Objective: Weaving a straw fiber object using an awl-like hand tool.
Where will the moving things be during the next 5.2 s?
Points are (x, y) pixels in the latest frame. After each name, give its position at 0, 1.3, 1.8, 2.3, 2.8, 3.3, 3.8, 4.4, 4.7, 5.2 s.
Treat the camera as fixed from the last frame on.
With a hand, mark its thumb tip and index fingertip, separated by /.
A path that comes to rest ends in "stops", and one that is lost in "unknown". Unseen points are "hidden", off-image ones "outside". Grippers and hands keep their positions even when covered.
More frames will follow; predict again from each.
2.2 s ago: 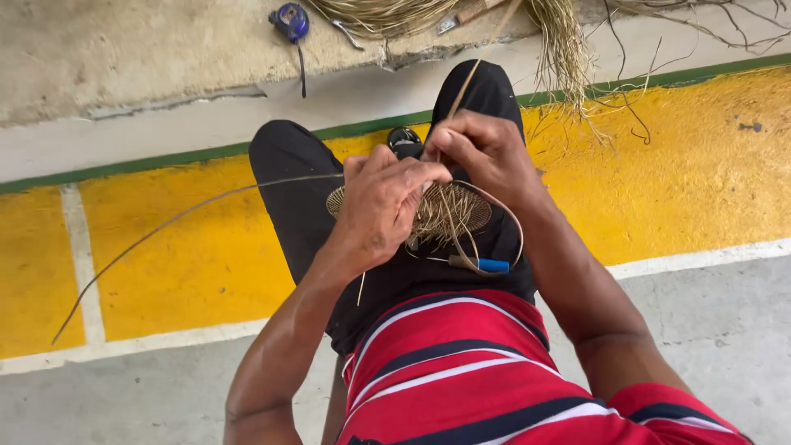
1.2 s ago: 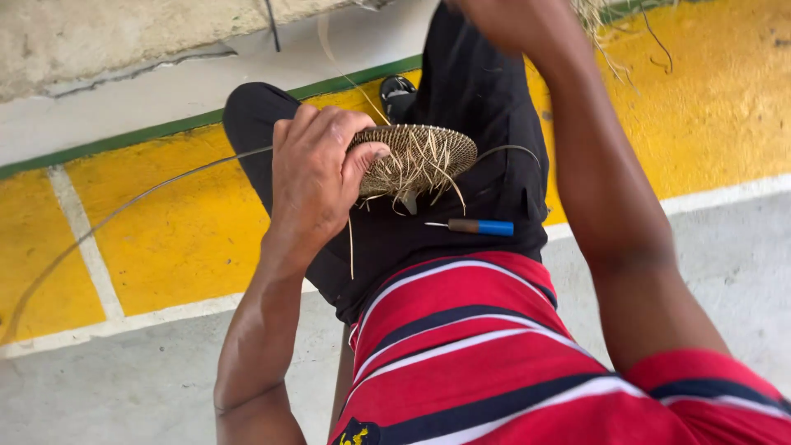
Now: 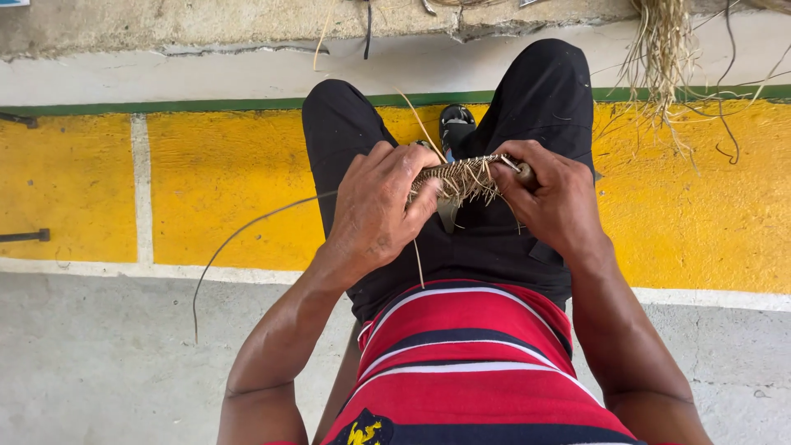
round woven straw piece with trailing strands: (451, 176) (481, 172) (454, 166) (469, 159) (472, 166) (471, 164) (467, 160) (467, 161) (468, 159) (471, 155)
awl with blue and brown handle: (524, 172) (505, 232) (498, 184) (493, 192) (512, 212) (496, 213) (492, 208) (488, 208) (488, 210) (486, 204)
left hand: (438, 191)/(433, 170) (471, 216)/(473, 199) (448, 215)/(426, 207) (467, 168)/(448, 158) (472, 186)/(451, 177) (468, 185)/(448, 176) (462, 178)/(451, 168) (461, 181)/(449, 166) (464, 190)/(455, 168) (461, 190)/(452, 170)
right hand: (492, 172)/(498, 155) (494, 234)/(489, 201) (495, 194)/(491, 156) (488, 203)/(485, 165) (498, 218)/(492, 185) (484, 220)/(478, 182) (482, 216)/(478, 176) (479, 215)/(476, 176) (492, 208)/(475, 178) (482, 215)/(476, 178)

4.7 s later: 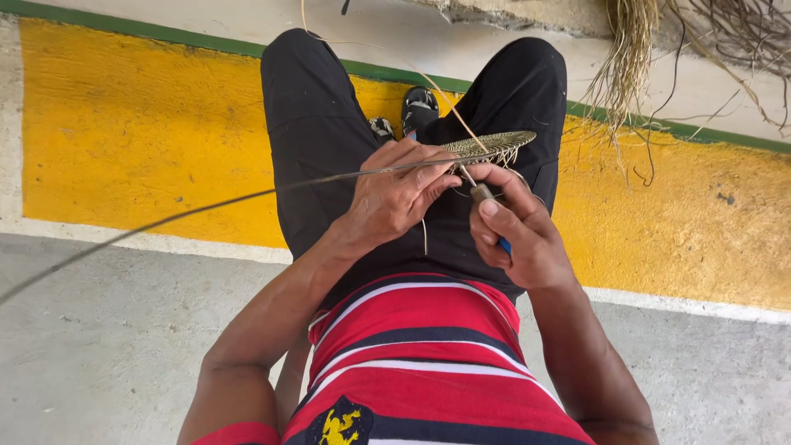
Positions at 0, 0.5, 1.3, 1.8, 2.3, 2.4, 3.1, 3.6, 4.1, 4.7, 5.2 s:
awl with blue and brown handle: (487, 206) (480, 200) (472, 201) (495, 192) (490, 196) (488, 190) (491, 204) (485, 200) (481, 199) (477, 194) (475, 194)
left hand: (459, 181)/(455, 156) (454, 180)/(451, 157) (447, 178)/(447, 149) (463, 153)/(447, 134) (465, 163)/(445, 149) (466, 165)/(451, 148) (461, 173)/(454, 153) (459, 172)/(452, 150) (452, 166)/(445, 145) (449, 163)/(442, 149) (449, 162)/(438, 146)
right hand: (489, 204)/(472, 171) (471, 210)/(470, 170) (463, 211)/(458, 169) (499, 188)/(486, 150) (478, 202)/(478, 160) (489, 196)/(477, 162) (478, 209)/(478, 167) (471, 204)/(471, 164) (469, 205)/(468, 163) (466, 201)/(466, 159) (463, 200)/(460, 159)

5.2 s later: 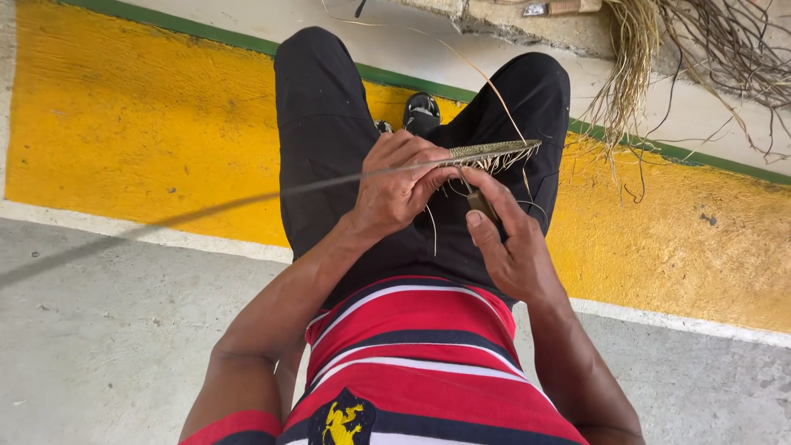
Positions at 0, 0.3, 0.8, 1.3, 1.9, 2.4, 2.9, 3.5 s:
round woven straw piece with trailing strands: (472, 155) (472, 155) (475, 153) (473, 148) (474, 145) (469, 150) (472, 155) (464, 127)
awl with blue and brown handle: (482, 206) (476, 202) (475, 200) (471, 194) (476, 193) (480, 197) (475, 200) (471, 218)
left hand: (459, 174)/(450, 157) (454, 177)/(451, 157) (448, 173)/(449, 149) (447, 177)/(448, 157) (438, 170)/(457, 140) (453, 169)/(454, 147) (451, 176)/(452, 149) (427, 133)/(423, 112)
right hand: (470, 212)/(470, 171) (473, 205)/(465, 173) (473, 205)/(462, 169) (465, 206)/(459, 171) (470, 199)/(464, 163) (472, 204)/(467, 163) (469, 208)/(465, 166) (463, 231)/(463, 192)

